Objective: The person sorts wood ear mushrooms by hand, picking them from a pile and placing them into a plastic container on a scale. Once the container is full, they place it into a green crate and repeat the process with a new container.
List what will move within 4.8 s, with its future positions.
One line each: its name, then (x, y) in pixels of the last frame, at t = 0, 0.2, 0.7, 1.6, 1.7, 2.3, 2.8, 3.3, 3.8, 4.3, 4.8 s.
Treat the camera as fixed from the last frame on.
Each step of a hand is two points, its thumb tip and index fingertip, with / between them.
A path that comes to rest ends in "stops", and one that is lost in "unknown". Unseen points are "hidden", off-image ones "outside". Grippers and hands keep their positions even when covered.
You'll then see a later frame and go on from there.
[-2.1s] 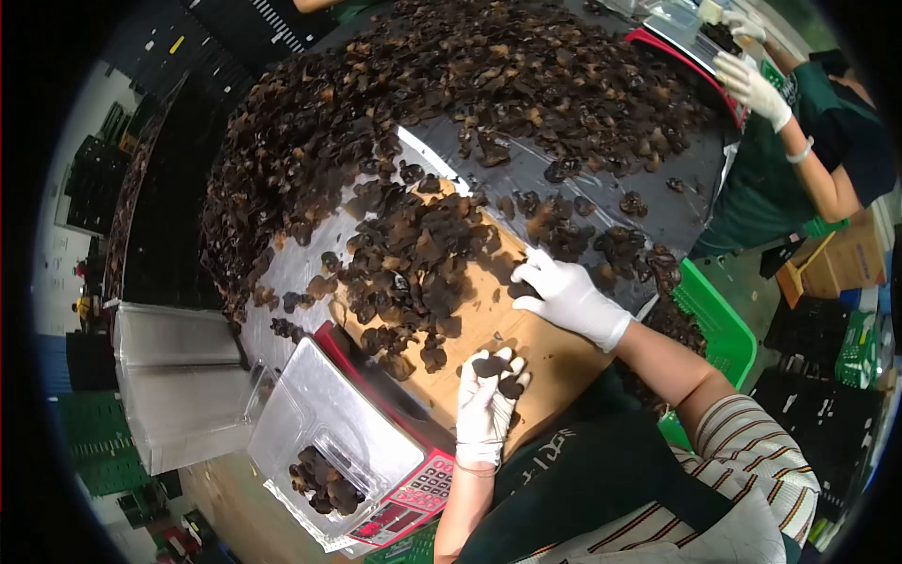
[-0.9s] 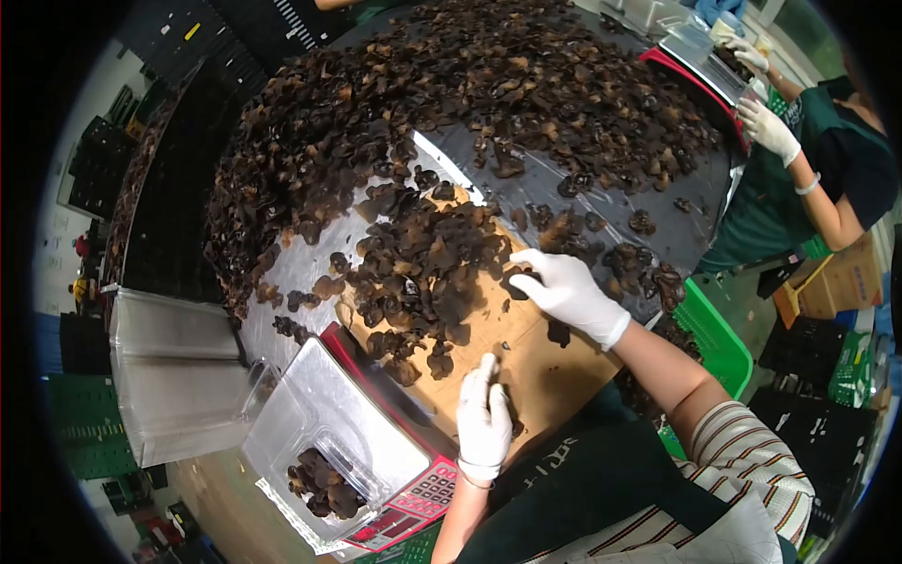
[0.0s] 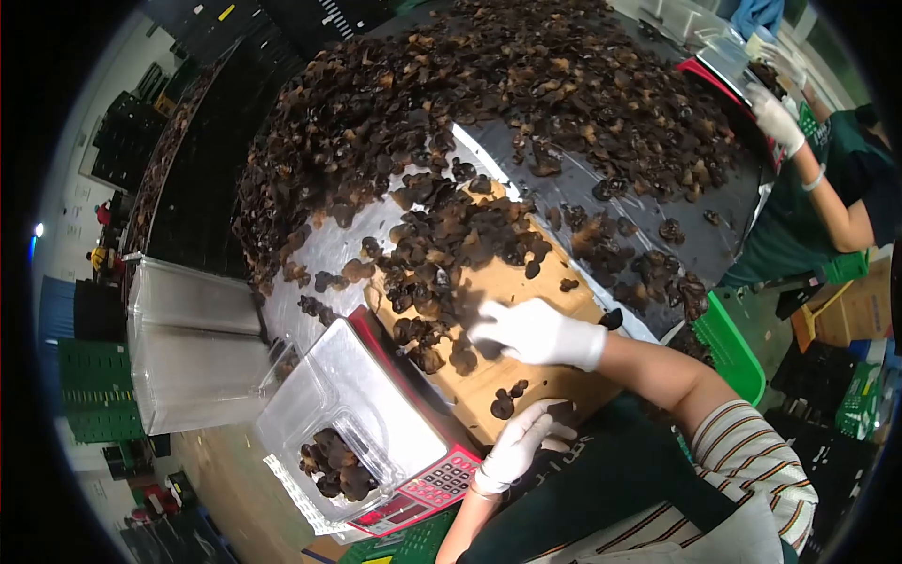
small bunch of wood ear mushrooms: hidden hidden (584, 322) (536, 331) (503, 349) hidden hidden hidden hidden hidden hidden
small clump of wood ear mushrooms: hidden hidden hidden (509, 409) (468, 445) (295, 506) hidden hidden hidden hidden hidden
left hand: (551, 417)/(567, 406) (549, 425)/(563, 418) (502, 380)/(496, 349) (519, 416)/(512, 390) (476, 454)/(466, 429) (298, 510)/(276, 500) (501, 431)/(474, 390) (536, 433)/(526, 382) (537, 376)/(528, 341) (534, 384)/(491, 343) (532, 411)/(520, 387)
right hand: (505, 346)/(476, 335) (567, 341)/(547, 330) (573, 308)/(576, 288) (529, 328)/(521, 332) (497, 345)/(483, 350) (331, 454)/(310, 426) (611, 360)/(610, 366) (569, 350)/(571, 340) (576, 300)/(572, 288) (534, 365)/(524, 350) (590, 325)/(589, 322)

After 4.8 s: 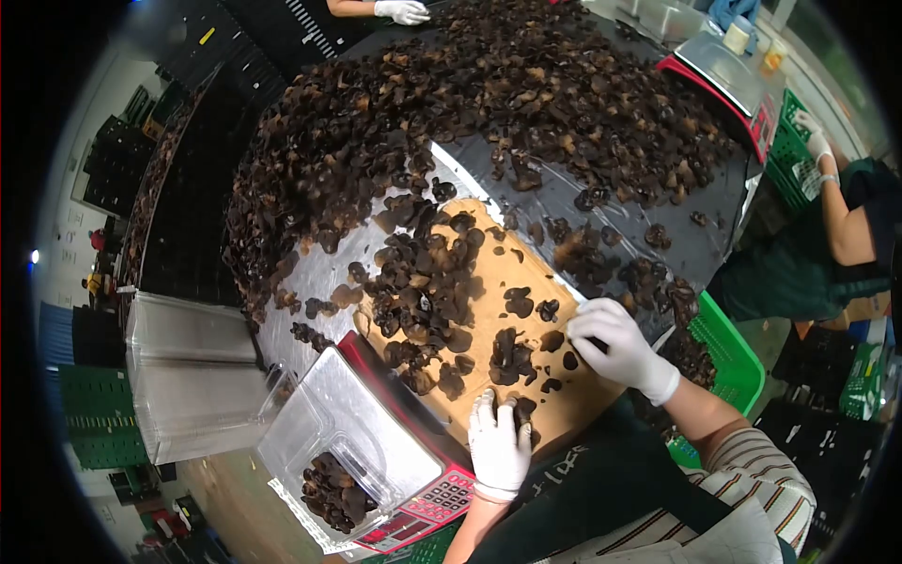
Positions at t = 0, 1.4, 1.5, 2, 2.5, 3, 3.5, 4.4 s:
left hand: (525, 426)/(511, 404) (568, 438)/(562, 400) (592, 457)/(602, 423) (518, 389)/(507, 370) (479, 402)/(483, 368) (528, 364)/(526, 335) (555, 359)/(552, 340) (522, 416)/(508, 396)
right hand: (576, 340)/(574, 337) (545, 361)/(536, 351) (546, 356)/(536, 347) (552, 343)/(542, 336) (624, 349)/(620, 334) (609, 348)/(593, 305) (606, 362)/(598, 331) (546, 392)/(547, 386)

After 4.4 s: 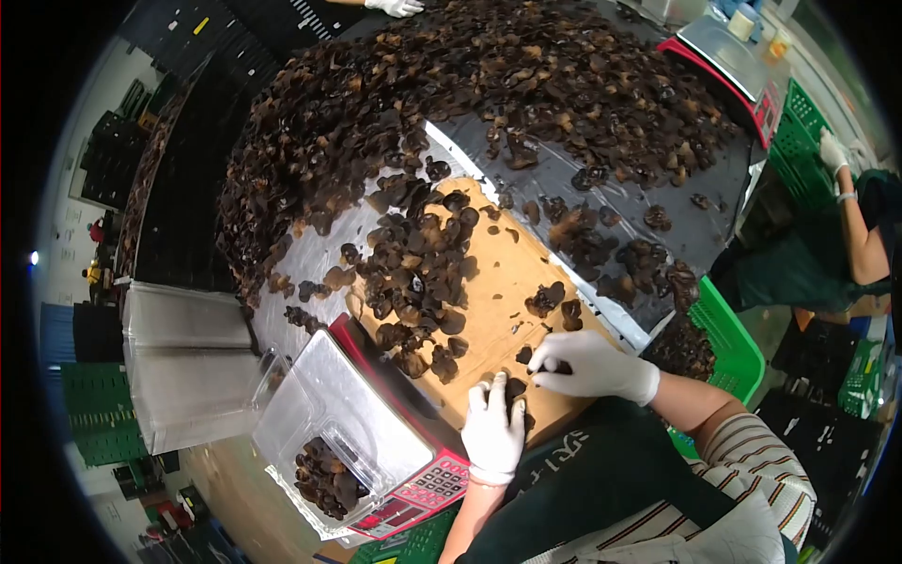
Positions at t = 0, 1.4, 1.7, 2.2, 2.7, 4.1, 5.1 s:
handful of wood ear mushrooms: (514, 391) (512, 425) (518, 438) (522, 447) (495, 412) (292, 492) hidden
left hand: (516, 401)/(502, 380) (515, 422)/(519, 413) (533, 431)/(526, 426) (537, 442)/(534, 434) (504, 412)/(498, 395) (295, 501)/(284, 484) (497, 395)/(479, 363)
right hand: (540, 376)/(541, 370) (459, 358)/(454, 343) (501, 386)/(498, 387) (466, 409)/(452, 411) (510, 403)/(477, 398) (315, 502)/(309, 488) (541, 322)/(536, 310)

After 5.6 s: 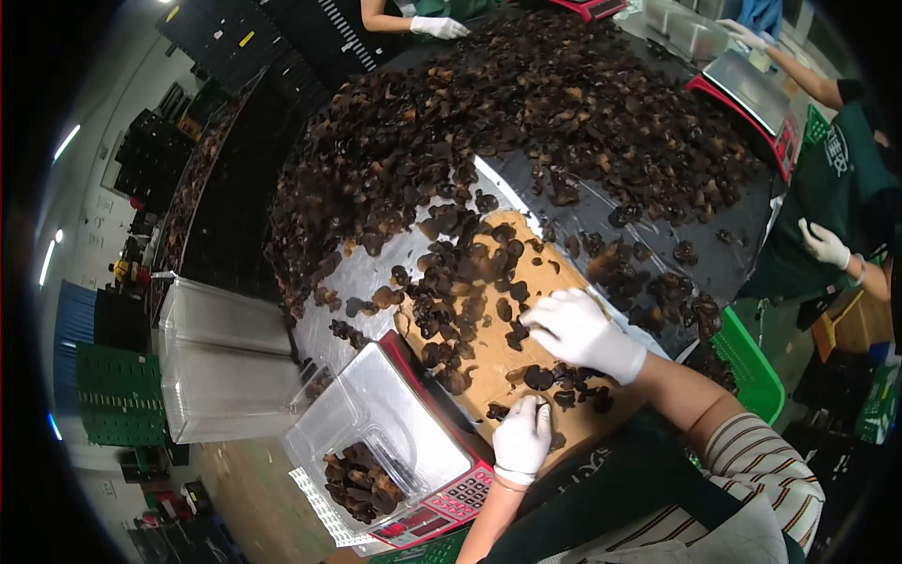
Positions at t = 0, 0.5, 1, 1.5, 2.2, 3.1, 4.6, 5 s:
handful of wood ear mushrooms: hidden (518, 409) (515, 401) (339, 504) hidden hidden hidden hidden
dark wood ear mushroom piece: hidden hidden hidden hidden hidden hidden (460, 352) (461, 379)
left hand: (547, 406)/(540, 403) (503, 406)/(504, 389) (521, 410)/(500, 382) (349, 494)/(320, 488) (292, 514)/(289, 491) (292, 525)/(290, 505) (370, 495)/(325, 475) (409, 491)/(381, 479)
right hand: (535, 331)/(532, 324) (534, 368)/(533, 363) (526, 404)/(522, 400) (524, 421)/(502, 391) (372, 478)/(371, 473) (567, 458)/(561, 443) (497, 347)/(484, 344) (464, 380)/(460, 376)

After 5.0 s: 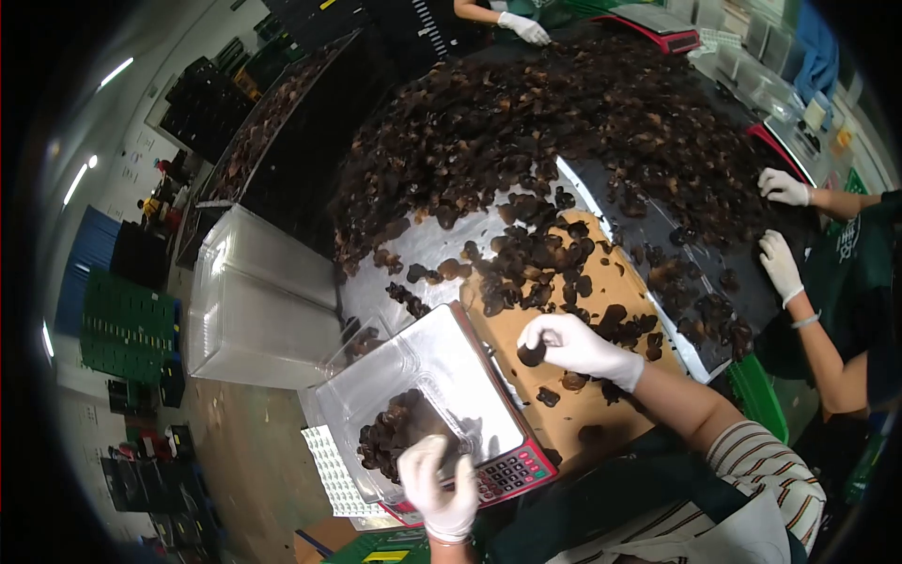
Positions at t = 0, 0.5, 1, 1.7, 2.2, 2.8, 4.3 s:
dark wood ear mushroom piece: (531, 352) (543, 413) (499, 458) hidden hidden hidden hidden
left hand: (464, 457)/(442, 439) (541, 424)/(533, 400) (500, 457)/(501, 441) (344, 494)/(328, 483) (361, 482)/(344, 467) (367, 471)/(348, 458) (360, 482)/(335, 461)
right hand: (530, 356)/(529, 351) (551, 419)/(545, 402) (587, 361)/(580, 350) (574, 301)/(572, 287) (429, 438)/(402, 409) (575, 310)/(571, 295) (568, 313)/(570, 308)

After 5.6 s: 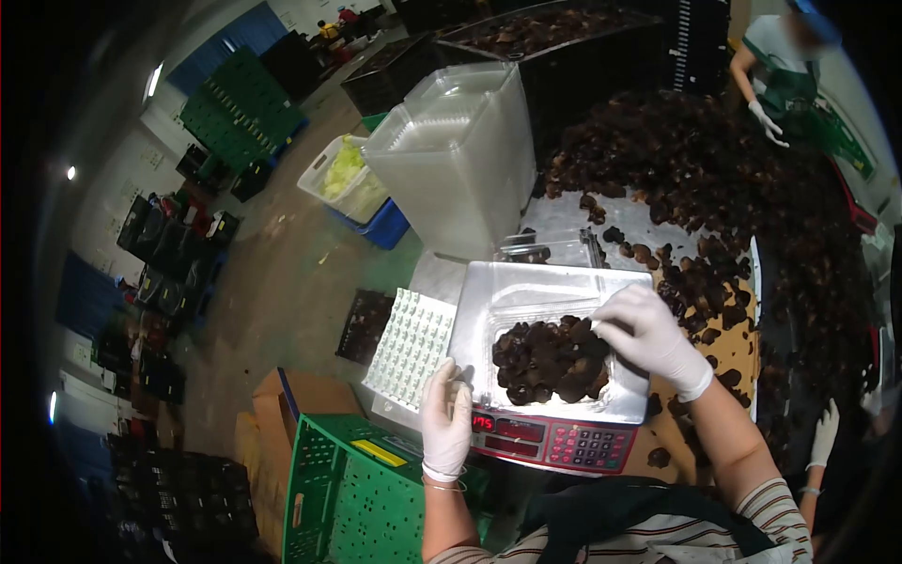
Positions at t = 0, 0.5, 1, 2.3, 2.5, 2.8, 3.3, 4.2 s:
clear plastic clamshell container: (551, 348) (551, 348) (553, 349) (580, 432) (498, 455) (293, 493) (363, 462) hidden
left hand: (467, 389)/(451, 361) (471, 388)/(456, 360) (490, 397)/(488, 384) (521, 412)/(525, 407) (421, 443)/(412, 435) (301, 507)/(296, 515) (367, 469)/(364, 475) (372, 138)/(359, 148)
right hand: (602, 330)/(598, 319) (582, 340)/(581, 334) (621, 277)/(608, 253) (635, 384)/(644, 382) (612, 399)/(607, 384) (629, 382)/(621, 373) (643, 386)/(639, 375) (713, 390)/(710, 382)

